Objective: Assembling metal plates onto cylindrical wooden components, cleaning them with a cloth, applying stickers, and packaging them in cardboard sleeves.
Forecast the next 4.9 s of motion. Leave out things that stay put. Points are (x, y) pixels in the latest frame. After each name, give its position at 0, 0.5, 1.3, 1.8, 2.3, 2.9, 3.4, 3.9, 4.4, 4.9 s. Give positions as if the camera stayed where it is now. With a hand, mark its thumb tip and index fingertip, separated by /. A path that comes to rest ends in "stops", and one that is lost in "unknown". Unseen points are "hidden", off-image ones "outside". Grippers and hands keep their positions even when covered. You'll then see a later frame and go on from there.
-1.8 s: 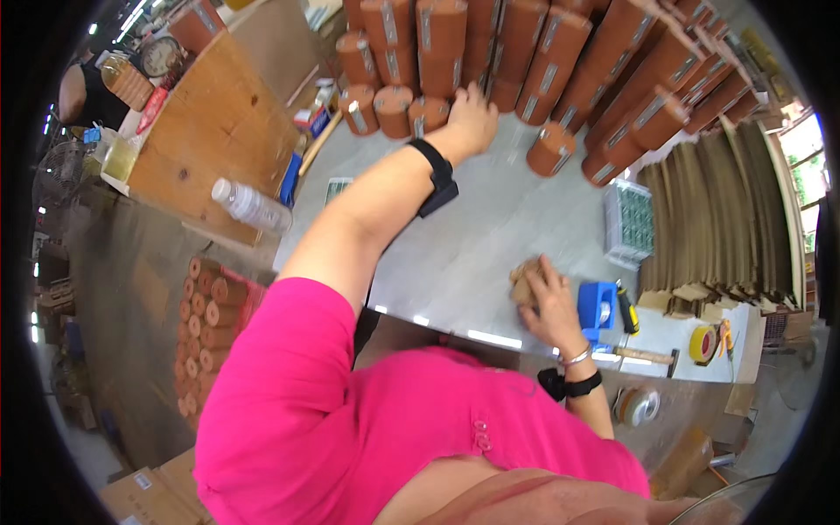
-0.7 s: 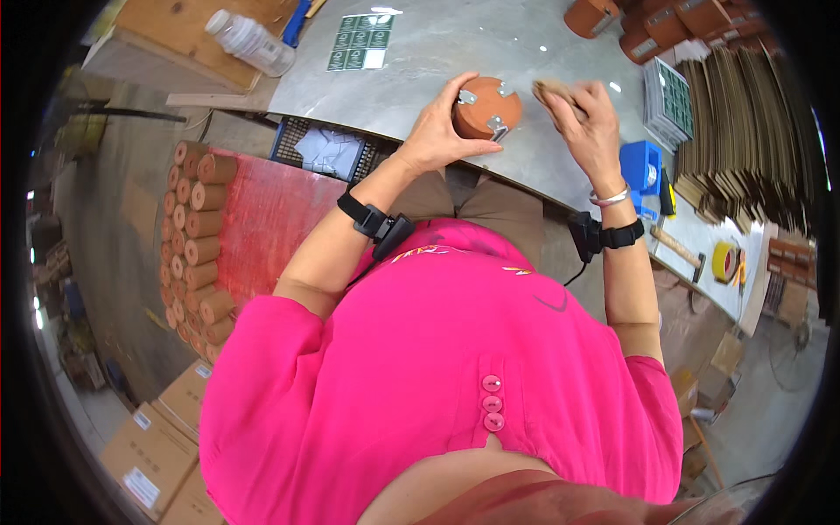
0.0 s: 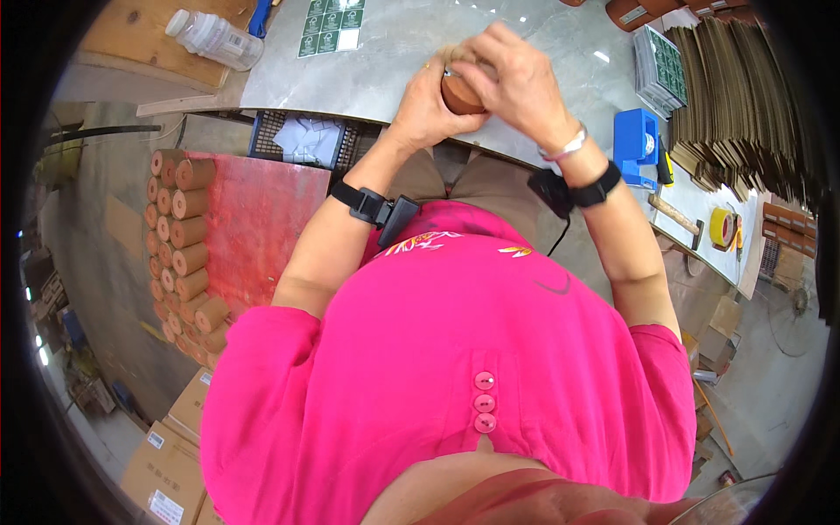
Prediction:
brown wooden cylinder with metal plates: (461, 91) (459, 56) (455, 48) (473, 65) (470, 82) (475, 94) (479, 76) (528, 81) (506, 69) (501, 78)
tan wiping cloth: (463, 55) (534, 44) (505, 113) (491, 112) (579, 76) (538, 46) (583, 100) stops
sheet of green stickers: (332, 25) (332, 25) (332, 25) (332, 25) (332, 25) (332, 25) (332, 25) (332, 25) (332, 25) (356, 12)
left hand: (484, 117)/(467, 59) (408, 17)/(461, 25) (408, 2)/(468, 18) (440, 36)/(468, 46) (417, 44)/(474, 56) (421, 45)/(493, 68) (453, 35)/(475, 48) (452, 34)/(474, 29) (415, 42)/(382, 6) (348, 38)/(334, 36)
right hand: (464, 67)/(468, 58) (515, 49)/(533, 32) (485, 135)/(487, 115) (464, 106)/(476, 97) (561, 63)/(572, 58) (514, 43)/(519, 34) (538, 93)/(574, 70) (491, 103)/(518, 68) (481, 106)/(516, 53) (497, 115)/(529, 61)

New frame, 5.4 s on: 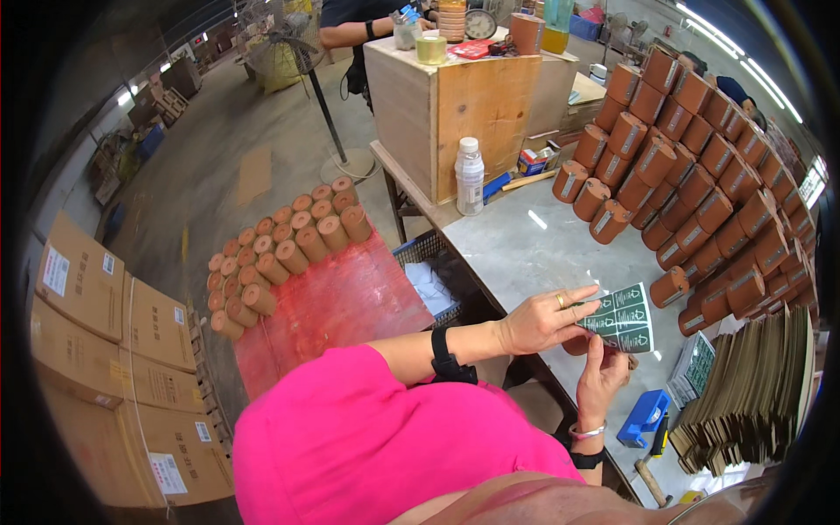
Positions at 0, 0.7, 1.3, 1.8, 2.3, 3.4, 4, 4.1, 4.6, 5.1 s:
brown wooden cylinder with metal plates: (577, 343) (577, 343) (577, 343) (577, 343) (577, 343) (577, 343) (577, 343) (577, 343) (585, 332) (578, 312)
sheet of green stickers: (616, 319) (586, 292) (580, 286) (558, 277) (563, 275) (521, 236) stops
single green sticker: hidden (559, 316) (567, 312) (558, 311) (560, 314) (582, 337) (584, 336) (586, 343) (595, 361) (600, 360)
left hand: (578, 334)/(598, 302) (553, 291)/(553, 284) (550, 309)/(557, 311) (556, 307)/(560, 311) (557, 313)/(563, 314) (564, 324)/(575, 323) (570, 350)/(572, 343) (571, 352)/(580, 333) (575, 360)/(588, 308) (586, 300)/(588, 298)
right hand: (593, 339)/(600, 325) (589, 328)/(586, 329) (596, 314)/(602, 316) (559, 323)/(567, 320) (568, 325)/(569, 322) (594, 341)/(591, 349) (588, 345)/(592, 349) (594, 347)/(598, 352) (601, 368)/(600, 376) (603, 362)/(600, 369)

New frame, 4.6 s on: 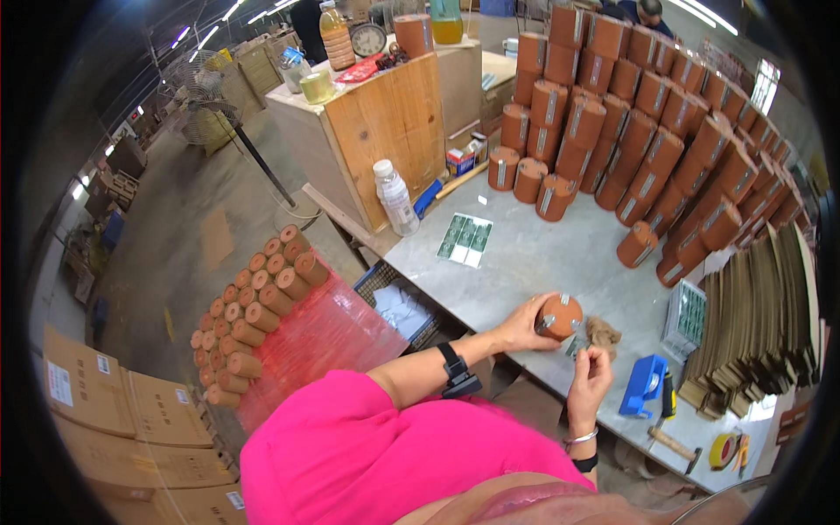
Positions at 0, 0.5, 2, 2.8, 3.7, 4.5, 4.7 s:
brown wooden cylinder with metal plates: (558, 318) (542, 303) (542, 306) (545, 308) (551, 309) (537, 314) (496, 302)
single green sticker: (574, 346) (579, 344) (559, 311) (554, 308) (543, 312) (515, 301) (477, 290)
left hand: (555, 348)/(556, 292) (546, 289)/(551, 284) (527, 268)/(556, 281) (532, 268)/(559, 283) (536, 302)/(547, 295) (512, 299)/(535, 301) (474, 288)/(495, 288)
right hand: (582, 352)/(583, 359) (582, 345)/(582, 352) (565, 310)/(561, 317) (562, 304)/(557, 313) (552, 314)/(585, 301) (792, 306)/(807, 298) unknown

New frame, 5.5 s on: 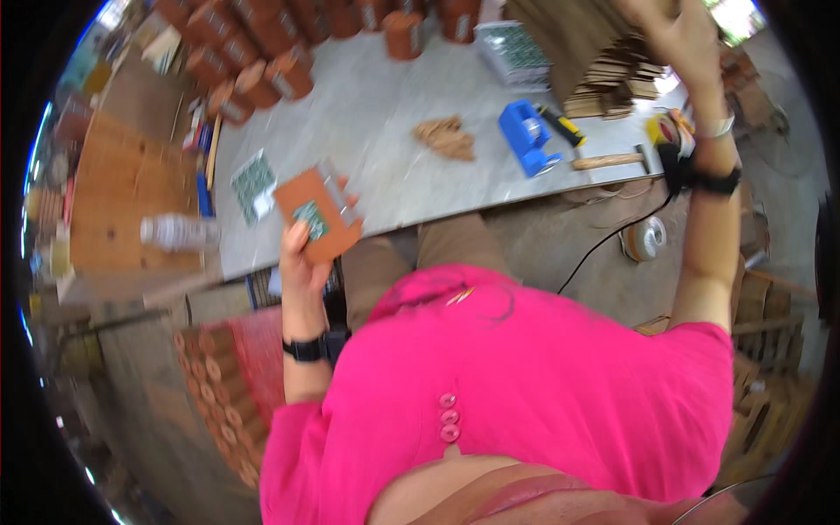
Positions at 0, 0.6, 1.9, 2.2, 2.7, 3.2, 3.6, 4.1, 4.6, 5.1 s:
brown wooden cylinder with metal plates: (319, 213) (327, 205) (368, 176) (365, 179) (357, 172) (360, 170) (367, 185) (362, 196) (360, 158) (358, 156)
single green sticker: (310, 220) (341, 207) hidden hidden hidden hidden hidden hidden hidden hidden
brown cardboard sleeve: (597, 29) (365, 184) (376, 206) (329, 150) (357, 192) (362, 187) (368, 201) (344, 174) (357, 161) (355, 158)
left hand: (302, 219)/(319, 173) (342, 205)/(327, 176) (376, 182)/(353, 146) (369, 171)/(361, 151) (350, 174)/(353, 157) (366, 185)/(354, 166) (354, 187)/(361, 176) (355, 171)/(363, 171) (314, 192)/(315, 191) (343, 165)/(352, 163)
right hand: outside (431, 222)/(402, 206) (429, 224)/(408, 210) (402, 193)/(398, 186) (384, 174)/(384, 166) (373, 184)/(370, 157) (374, 187)/(376, 172) (375, 225)/(354, 180) (340, 177)/(356, 149) (336, 145)/(357, 145)

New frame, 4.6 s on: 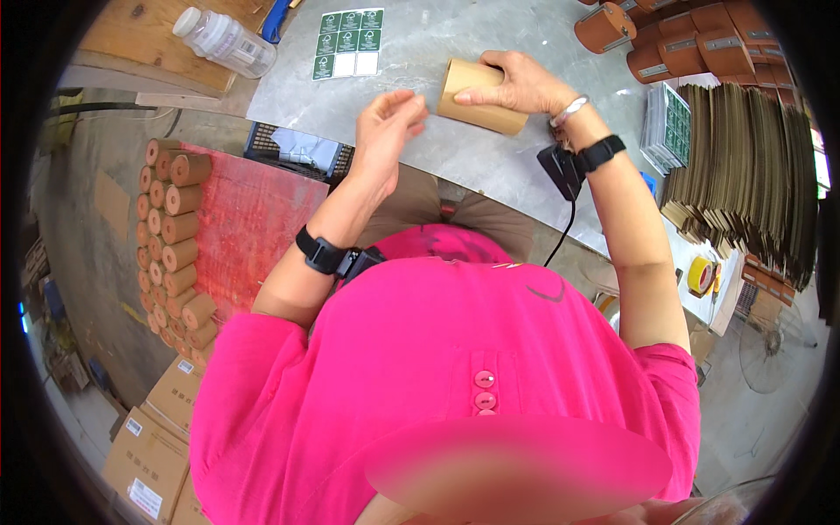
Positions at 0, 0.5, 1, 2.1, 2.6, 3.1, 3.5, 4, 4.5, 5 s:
brown wooden cylinder with metal plates: (484, 96) (485, 93) (505, 153) (502, 168) (558, 159) (645, 187) (651, 191) (645, 192) (647, 198) (647, 205)
brown cardboard sleeve: (484, 98) (485, 94) (504, 153) (493, 157) (556, 157) (643, 185) (649, 188) (643, 190) (645, 195) (646, 202)
piece of clear tape: hidden hidden hidden hidden hidden hidden (622, 203) (606, 236) (627, 234) (640, 214)
left hand: (418, 93)/(412, 88) (473, 93)/(471, 92) (517, 158)/(515, 125) (477, 165)/(505, 124) (517, 168)/(558, 125) (637, 197)/(635, 171) (648, 198)/(639, 175) (642, 198)/(636, 173) (638, 215)/(640, 177) (632, 225)/(640, 180)
right hand: (458, 101)/(482, 81) (477, 67)/(483, 76) (534, 123)/(513, 118) (523, 172)/(515, 136) (549, 191)/(562, 147) (637, 221)/(644, 218) (624, 206)/(614, 208) (619, 240)/(606, 243) (632, 240)/(628, 245) (644, 218)/(642, 225)

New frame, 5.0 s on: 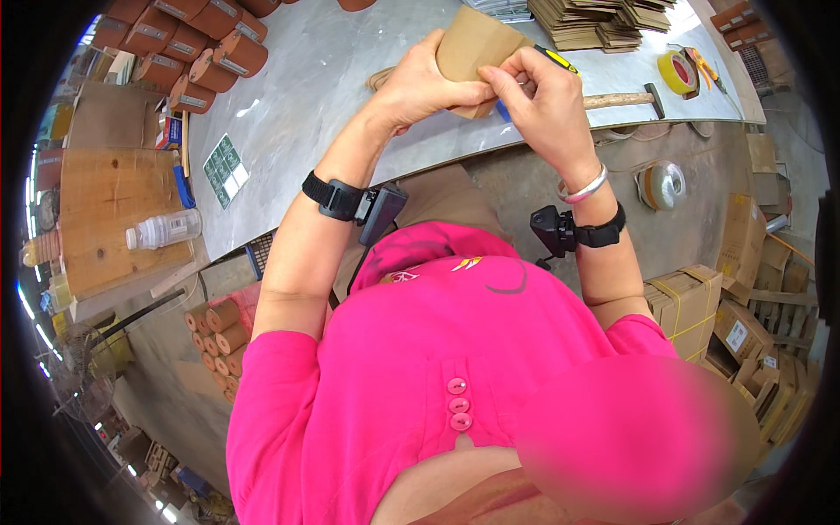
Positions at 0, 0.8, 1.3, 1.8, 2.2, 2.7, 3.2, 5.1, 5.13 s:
brown wooden cylinder with metal plates: (480, 60) (334, 142) (275, 323) (294, 378) (295, 385) (291, 394) hidden hidden hidden
tan wiping cloth: (379, 80) (379, 80) (379, 80) (397, 75) (411, 72) (403, 77) (403, 84) (309, 165) (313, 167)
brown cardboard sleeve: (480, 58) (339, 168) (264, 323) (294, 378) (299, 384) (292, 392) hidden hidden hidden
brown wooden cylinder with metal plates: (240, 55) (240, 55) (240, 55) (240, 55) (240, 55) (240, 55) (240, 55) (346, 130) (347, 130)
left hand: (490, 90)/(476, 47) (330, 183)/(341, 95) (260, 337)/(267, 308) (289, 390)/(287, 375) (297, 393)/(294, 378) (292, 385)/(294, 371) (220, 177)/(237, 160) (364, 155)/(323, 123) (364, 155)/(322, 122)
right hand: (487, 73)/(503, 79) (373, 179)/(365, 67) (383, 138)/(365, 115) (377, 123)/(365, 107) (382, 113)/(377, 96) (409, 90)/(403, 63) (409, 97)/(410, 75) (338, 145)/(317, 144) (343, 145)/(323, 145)

